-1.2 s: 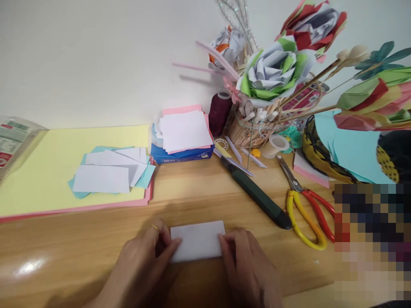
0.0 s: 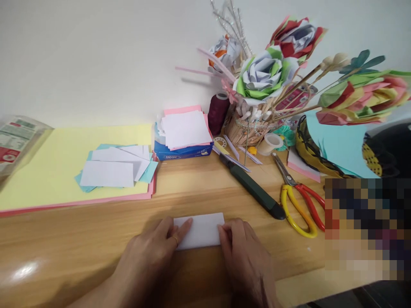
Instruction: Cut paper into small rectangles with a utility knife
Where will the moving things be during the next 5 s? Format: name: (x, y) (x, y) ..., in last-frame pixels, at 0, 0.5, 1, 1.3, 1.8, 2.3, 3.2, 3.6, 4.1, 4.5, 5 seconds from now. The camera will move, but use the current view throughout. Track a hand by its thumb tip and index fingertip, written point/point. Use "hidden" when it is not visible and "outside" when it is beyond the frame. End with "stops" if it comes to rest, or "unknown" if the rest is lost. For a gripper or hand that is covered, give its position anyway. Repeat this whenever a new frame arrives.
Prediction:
white paper sheet: (199, 231) (196, 232) (197, 232) (194, 232) (198, 234) (199, 233) (188, 211) (189, 199) (191, 196) stops
dark green utility knife: (256, 190) (256, 190) (256, 190) (256, 190) (256, 190) (256, 190) (242, 179) (243, 214) (232, 252) stops
left hand: (157, 236)/(189, 219) (183, 225)/(186, 220) (181, 260)/(196, 249) (154, 247)/(186, 252) (150, 246)/(186, 255) (148, 250)/(180, 256) (188, 229)/(189, 196) (187, 225)/(195, 202) (188, 213)/(195, 200) stops
right hand: (222, 223)/(223, 232) (213, 239)/(201, 223) (214, 243)/(201, 219) (216, 242)/(201, 222) (236, 261)/(213, 242) (247, 260)/(221, 243) (252, 192)/(250, 174) (258, 238)/(249, 210) (253, 281)/(238, 245) (254, 283)/(238, 246) (254, 285)/(238, 247)

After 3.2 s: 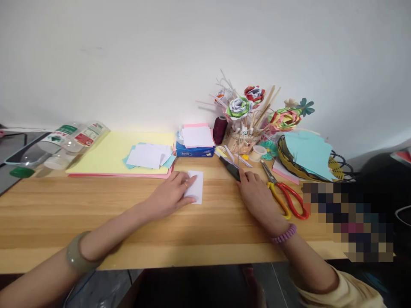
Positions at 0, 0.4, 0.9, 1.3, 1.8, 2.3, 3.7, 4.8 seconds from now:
dark green utility knife: (235, 173) (233, 193) (224, 219) (225, 218) (225, 217) (225, 218) (224, 215) (222, 203)
left hand: (194, 199)/(196, 178) (193, 199)/(200, 185) (195, 189)/(200, 185) (194, 189)/(200, 185) (194, 189)/(200, 185) (194, 188)/(200, 185) (202, 189)/(205, 171) (203, 190)/(203, 168)
right hand: (241, 181)/(241, 169) (242, 207)/(237, 189) (237, 233)/(228, 215) (237, 232)/(229, 214) (237, 233)/(229, 214) (237, 233)/(229, 214) (234, 230)/(227, 211) (230, 215)/(223, 197)

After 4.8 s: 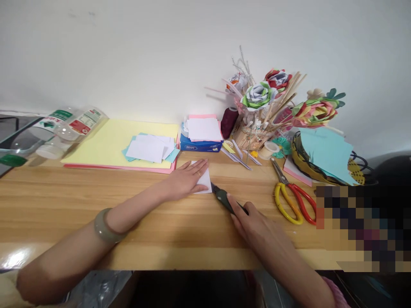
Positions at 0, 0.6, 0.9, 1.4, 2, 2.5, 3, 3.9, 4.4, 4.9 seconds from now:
white paper sheet: (202, 178) (203, 177) (203, 177) (203, 178) (203, 178) (205, 178) (157, 148) (145, 138) stops
dark green utility knife: (228, 203) (227, 197) (225, 192) (224, 183) (228, 169) (224, 163) (246, 176) stops
white paper sheet: (204, 129) (204, 129) (204, 129) (204, 129) (204, 129) (204, 129) (204, 129) (206, 131) (214, 150) (207, 193)
right hand: (237, 216)/(229, 197) (235, 212)/(228, 193) (233, 205)/(226, 186) (229, 194)/(224, 177) (233, 178)/(230, 164) (228, 159)/(225, 147) (216, 143)/(215, 131) (210, 147)/(212, 138) (223, 166)/(213, 162) (222, 206)/(216, 206)

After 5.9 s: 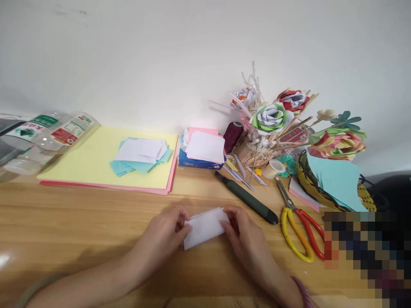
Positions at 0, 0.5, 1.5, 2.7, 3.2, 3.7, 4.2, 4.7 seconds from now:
white paper sheet: (205, 228) (205, 227) (204, 221) (206, 223) (206, 223) (202, 224) (202, 215) (207, 214)
left hand: (184, 225)/(187, 225) (183, 224)/(187, 231) (183, 223)/(189, 226) (186, 254)/(189, 233) (184, 238)/(191, 227) (185, 230)/(191, 223) (177, 238)/(193, 231) (173, 239)/(191, 231)
right hand: (225, 220)/(224, 212) (224, 216)/(225, 220) (225, 213)/(226, 224) (223, 214)/(222, 219) (228, 226)/(217, 212) (192, 275)/(196, 225) (201, 266)/(202, 217) (190, 296)/(194, 229)

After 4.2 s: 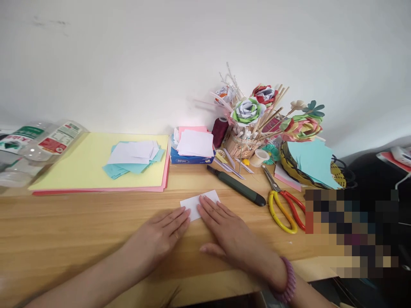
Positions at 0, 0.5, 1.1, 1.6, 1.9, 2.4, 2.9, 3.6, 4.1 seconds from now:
dark green utility knife: (239, 187) (239, 187) (239, 187) (231, 182) (229, 183) (225, 242) (219, 249) (214, 248) (214, 247)
white paper sheet: (198, 205) (202, 203) (198, 214) (198, 211) (186, 200) stops
left hand: (177, 228)/(190, 220) (173, 230)/(189, 221) (169, 237)/(185, 232) (186, 217)/(199, 208) (189, 212)/(187, 196) (186, 223)/(194, 199) (188, 223)/(193, 199) (191, 213)/(194, 194) (190, 216)/(194, 195)
right hand: (201, 250)/(198, 208) (193, 275)/(191, 218) (228, 229)/(221, 208) (235, 193)/(229, 178) (238, 194)/(230, 179) (243, 259)/(227, 235) (239, 265)/(222, 241) (227, 269)/(219, 240) (227, 267)/(218, 238)

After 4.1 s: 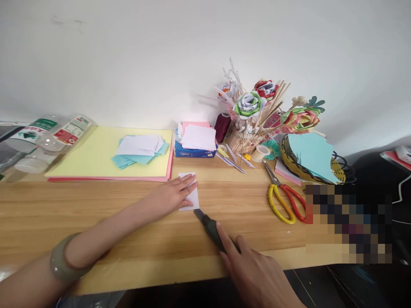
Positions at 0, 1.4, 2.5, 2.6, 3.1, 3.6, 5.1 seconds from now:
dark green utility knife: (215, 234) (213, 222) (210, 206) (210, 202) (209, 193) (223, 175) (254, 183)
white paper sheet: (189, 192) (189, 191) (190, 192) (190, 192) (190, 192) (188, 191) (143, 146)
left hand: (193, 205)/(196, 186) (192, 204)/(195, 183) (192, 204)/(192, 179) (192, 204)/(191, 179) (191, 205)/(191, 179) (189, 189)/(193, 179) (152, 166)/(158, 158)
right hand: (227, 252)/(219, 225) (225, 236)/(219, 215) (219, 218)/(212, 198) (219, 216)/(212, 196) (215, 205)/(210, 187) (229, 185)/(225, 170) (204, 159)/(205, 150)

